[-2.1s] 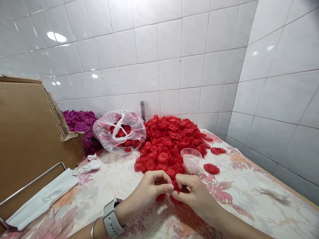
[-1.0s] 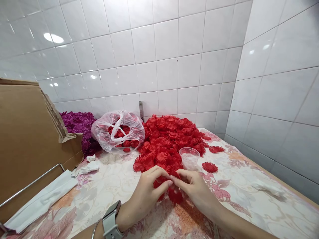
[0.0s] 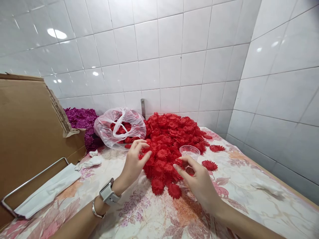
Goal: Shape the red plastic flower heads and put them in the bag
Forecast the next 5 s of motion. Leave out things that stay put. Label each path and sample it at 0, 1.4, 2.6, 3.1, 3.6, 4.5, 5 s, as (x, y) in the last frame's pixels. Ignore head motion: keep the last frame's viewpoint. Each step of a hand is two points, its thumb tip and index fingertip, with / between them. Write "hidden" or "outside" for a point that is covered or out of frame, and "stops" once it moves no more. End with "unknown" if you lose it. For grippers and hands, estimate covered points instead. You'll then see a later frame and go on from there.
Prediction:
pile of red flower heads: (170, 141) (170, 141) (168, 137) (166, 140) (170, 136) (172, 134) (172, 133)
left hand: (151, 152)/(151, 151) (137, 155)/(145, 153) (127, 147)/(132, 145) (137, 167)/(141, 165) (127, 201)/(127, 168) (161, 163)/(159, 139) (155, 177)/(156, 155)
right hand: (175, 164)/(176, 165) (171, 178)/(162, 168) (146, 145)/(147, 142) (153, 108)/(155, 107) (156, 102)/(157, 100) (197, 161)/(198, 143) (189, 159)/(190, 139)

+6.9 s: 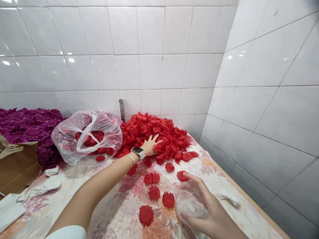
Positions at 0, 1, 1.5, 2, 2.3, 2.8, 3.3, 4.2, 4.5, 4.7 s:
clear plastic cup: (190, 204) (195, 201) (208, 194) (186, 186) (169, 170) (164, 170) (163, 174) stops
pile of red flower heads: (154, 136) (152, 143) (152, 143) (153, 140) (148, 145) stops
red flower head: (146, 215) (146, 215) (154, 222) hidden hidden hidden hidden hidden hidden hidden
left hand: (160, 154)/(163, 141) (131, 163)/(129, 161) outside/(181, 217) (156, 165)/(167, 168) (145, 164)/(158, 162) (117, 171)/(126, 161) (99, 163)/(99, 160) (94, 139)/(93, 134) (97, 140)/(96, 135) (102, 142)/(102, 137)
right hand: (185, 210)/(182, 177) (189, 202)/(190, 171) (199, 193)/(202, 166) (179, 185)/(181, 162) (165, 171)/(167, 154) (160, 172)/(163, 155) (170, 163)/(174, 152) (176, 164)/(177, 159) (176, 164)/(176, 159) (175, 165)/(175, 161)

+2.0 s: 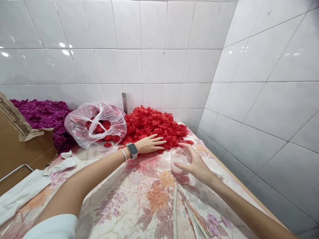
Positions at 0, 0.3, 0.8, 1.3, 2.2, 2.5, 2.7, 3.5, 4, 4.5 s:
clear plastic cup: (181, 161) (167, 152) (162, 153) (160, 154) stops
left hand: (157, 150)/(166, 152) (147, 148)/(158, 146) (125, 152)/(131, 145) (107, 147)/(107, 145) (101, 128)/(100, 124) (104, 129)/(103, 125) (108, 131)/(108, 127) (110, 147)/(111, 143) (106, 146)/(106, 142) (102, 147)/(102, 144)
right hand: (175, 161)/(177, 145) (164, 153)/(166, 140) (160, 154)/(163, 141) (168, 145)/(172, 137) (173, 146)/(174, 143) (173, 146)/(174, 143) (172, 147)/(173, 145) stops

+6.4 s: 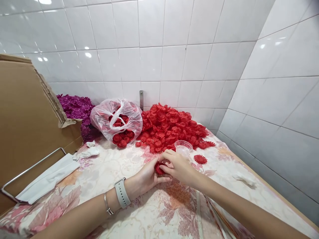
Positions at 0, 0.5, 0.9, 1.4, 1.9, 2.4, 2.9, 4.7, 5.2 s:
stack of red flower heads: (160, 169) (167, 163) (160, 160) (164, 161) (169, 161) (174, 162) (172, 167) (170, 179) (170, 178)
left hand: (164, 156)/(169, 161) (167, 158)/(172, 163) (164, 156)/(167, 162) (164, 157)/(166, 165) (161, 154)/(163, 161) (159, 155)/(161, 164) (160, 159)/(162, 168) (166, 182)/(169, 179) unknown
right hand: (162, 167)/(157, 167) (163, 166)/(161, 162) (166, 170)/(157, 166) (170, 159)/(166, 156) (166, 163)/(166, 157) (171, 159)/(173, 163) (167, 165)/(169, 168) unknown

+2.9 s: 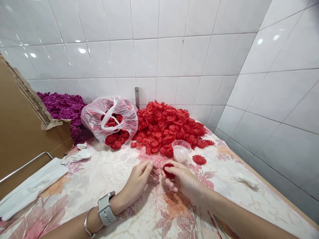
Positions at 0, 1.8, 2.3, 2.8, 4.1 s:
stack of red flower heads: (169, 171) (167, 183) stops
left hand: (156, 162)/(159, 172) (163, 187)/(165, 184) unknown

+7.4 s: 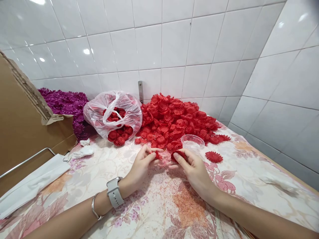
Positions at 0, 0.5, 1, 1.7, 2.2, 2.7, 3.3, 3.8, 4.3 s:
stack of red flower heads: (178, 156) (172, 159) (171, 161) (171, 160) (175, 158) hidden hidden hidden (177, 169)
red flower head: hidden hidden hidden (163, 158) (160, 156) (157, 156) stops
left hand: (158, 152)/(153, 156) (165, 160)/(165, 161) (168, 165)/(170, 165) (166, 158)/(162, 162) (159, 159)/(158, 154) (205, 194)/(210, 195) (229, 220)/(245, 204) (177, 155)/(181, 162) (167, 170)/(172, 173)
right hand: (172, 153)/(172, 157) (170, 158)/(165, 157) (169, 163)/(169, 167) (169, 157)/(170, 160) (169, 157)/(170, 159) (186, 185)/(194, 197) (176, 160)/(167, 166) (174, 166)/(173, 172) (173, 166)/(169, 172)

